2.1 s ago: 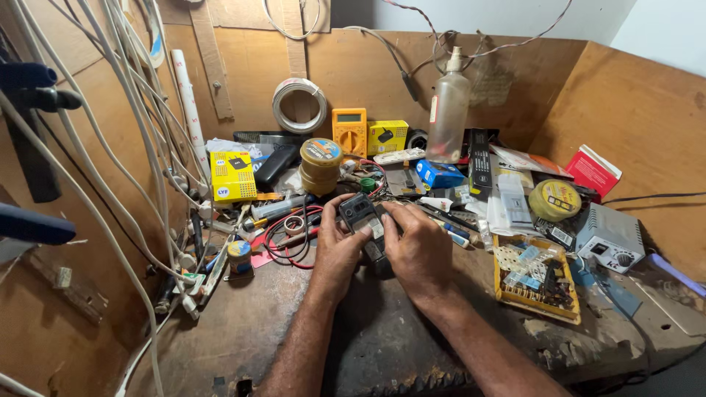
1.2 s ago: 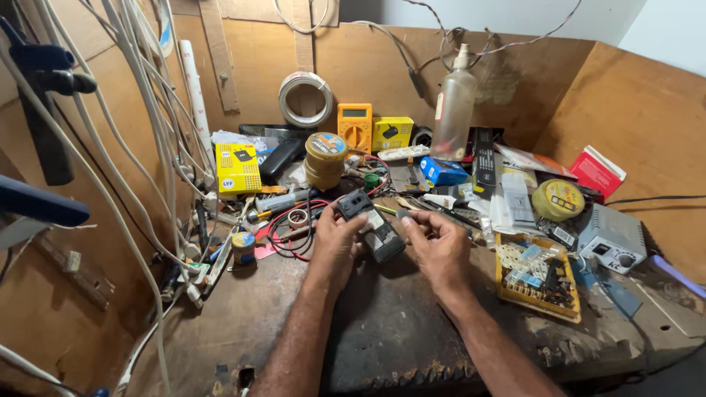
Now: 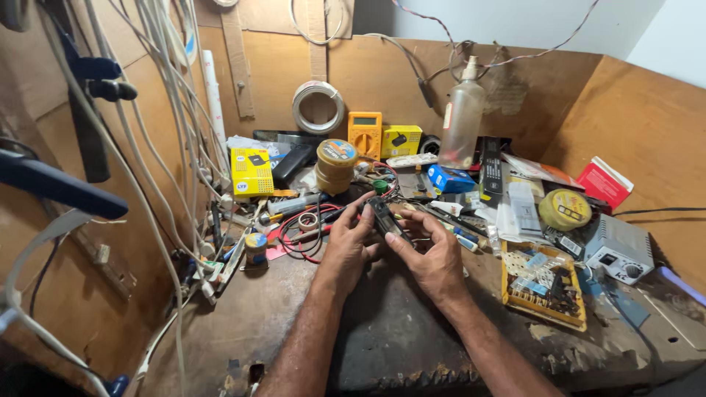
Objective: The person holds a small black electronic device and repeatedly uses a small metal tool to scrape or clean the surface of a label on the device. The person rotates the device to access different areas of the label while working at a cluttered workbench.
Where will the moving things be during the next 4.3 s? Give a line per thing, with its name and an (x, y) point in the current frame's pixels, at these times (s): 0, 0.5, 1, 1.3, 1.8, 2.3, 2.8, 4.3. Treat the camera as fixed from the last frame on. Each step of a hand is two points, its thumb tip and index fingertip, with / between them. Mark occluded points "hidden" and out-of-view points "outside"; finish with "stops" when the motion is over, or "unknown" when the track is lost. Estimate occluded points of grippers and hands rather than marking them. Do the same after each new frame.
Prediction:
small black phone with label: (388, 224) (387, 225) (393, 226) (392, 245) (377, 242) (382, 247) stops
small metal blade tool: hidden hidden hidden hidden (428, 243) (447, 225) (435, 222) (439, 246)
left hand: (368, 206)/(375, 193) (364, 208)/(368, 195) (361, 200)/(386, 201) (386, 225)/(405, 224) (375, 214)/(395, 218) (379, 219)/(397, 211) (380, 213)/(401, 225) (377, 212)/(399, 228)
right hand: (390, 239)/(399, 212) (406, 228)/(412, 214) (425, 221)/(432, 203) (428, 218)/(424, 207) (425, 246)/(437, 242) (435, 217)/(439, 204) (418, 224)/(417, 214) (449, 341)/(438, 313)

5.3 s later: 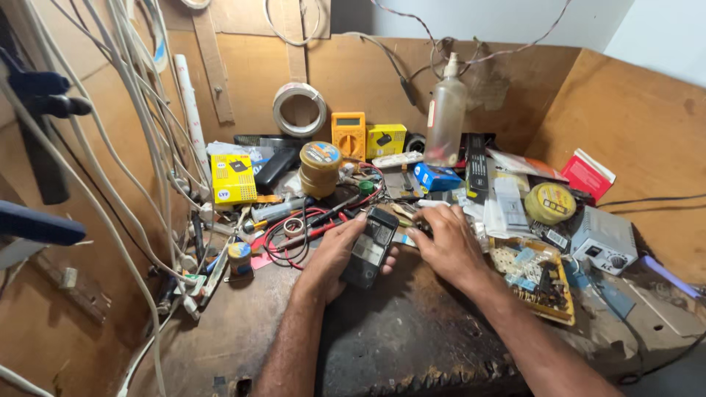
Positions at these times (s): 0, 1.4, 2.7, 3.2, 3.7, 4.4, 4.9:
small metal blade tool: (410, 238) (414, 221) (413, 217) (419, 217) (417, 216) (410, 215) (405, 214)
right hand: (411, 237)/(419, 225) (407, 217)/(403, 205) (400, 216)/(397, 202) (402, 214)/(398, 202) (400, 217)/(395, 203) (398, 231)/(389, 204) (390, 213)/(387, 203)

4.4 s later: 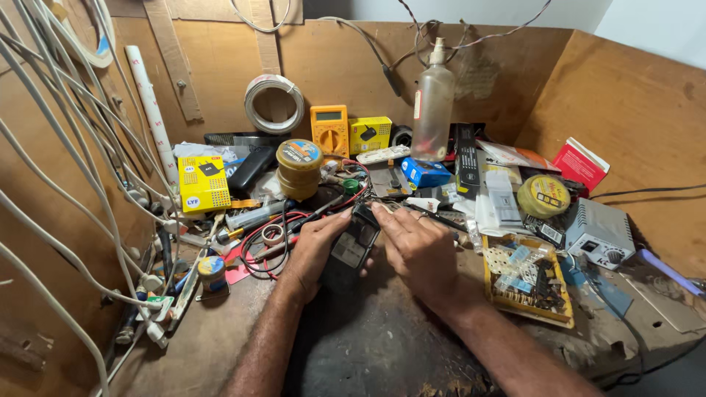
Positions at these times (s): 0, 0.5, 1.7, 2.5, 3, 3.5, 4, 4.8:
small black phone with label: (351, 245) (348, 245) (349, 244) (348, 238) (352, 237) (357, 234) (360, 245) (327, 215)
small metal blade tool: (397, 211) (392, 210) (398, 209) (401, 242) (376, 253) (384, 249) (406, 215) (393, 222)
left hand: (346, 215)/(366, 218) (344, 212)/(364, 220) (343, 210)/(366, 216) (333, 209)/(357, 203) (338, 212)/(357, 201) (344, 216)/(354, 193) (353, 212)/(373, 220) (338, 220)/(326, 207)
right hand: (385, 229)/(375, 202) (376, 210)/(373, 199) (382, 213)/(376, 199) (393, 222)/(390, 214) (349, 286)/(356, 246) (358, 280)/(365, 247) (381, 223)/(383, 210) (382, 220)/(382, 212)

